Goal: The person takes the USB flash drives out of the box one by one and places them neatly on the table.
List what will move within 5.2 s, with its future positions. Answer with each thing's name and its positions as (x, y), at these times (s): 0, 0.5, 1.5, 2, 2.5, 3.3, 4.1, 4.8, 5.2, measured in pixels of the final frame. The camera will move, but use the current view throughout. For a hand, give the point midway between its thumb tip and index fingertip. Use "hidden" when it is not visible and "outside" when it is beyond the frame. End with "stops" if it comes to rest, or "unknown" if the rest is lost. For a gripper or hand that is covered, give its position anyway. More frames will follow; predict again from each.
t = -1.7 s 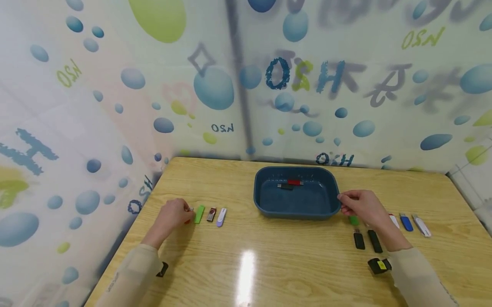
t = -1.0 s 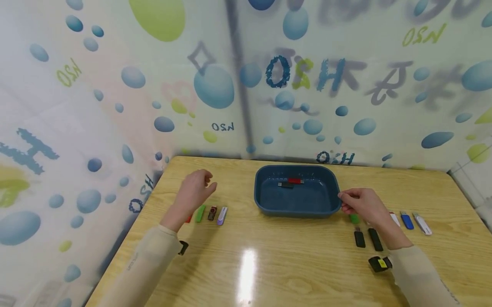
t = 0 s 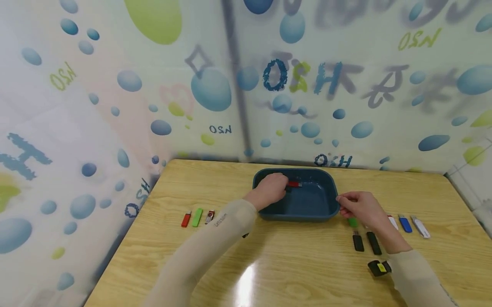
black USB flash drive: hidden hidden hidden (279, 183) (257, 175) (237, 200) (233, 219) (234, 220) (233, 225)
left hand: (280, 189) (284, 191) (277, 192) (273, 188) (254, 177) (233, 203) (230, 223) (230, 226) (238, 201)

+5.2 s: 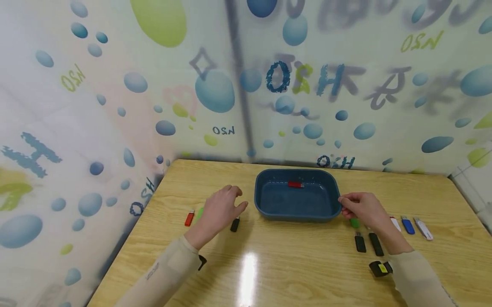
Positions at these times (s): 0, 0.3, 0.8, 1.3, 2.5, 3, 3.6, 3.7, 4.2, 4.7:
dark red USB flash drive: (295, 185) (295, 185) (295, 185) (295, 185) hidden hidden (295, 183) (293, 180) (263, 175) (228, 180)
left hand: (240, 201) (255, 189) (276, 180) (293, 185) (292, 189) (295, 190) (293, 186) (290, 184) (264, 180) (230, 185)

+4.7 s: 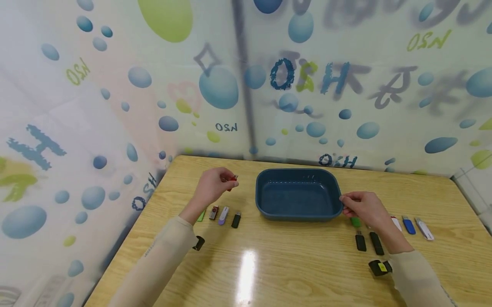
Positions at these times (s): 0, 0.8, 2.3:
dark red USB flash drive: (231, 177) (185, 194) (181, 209)
left hand: (233, 182) (185, 198) (179, 213)

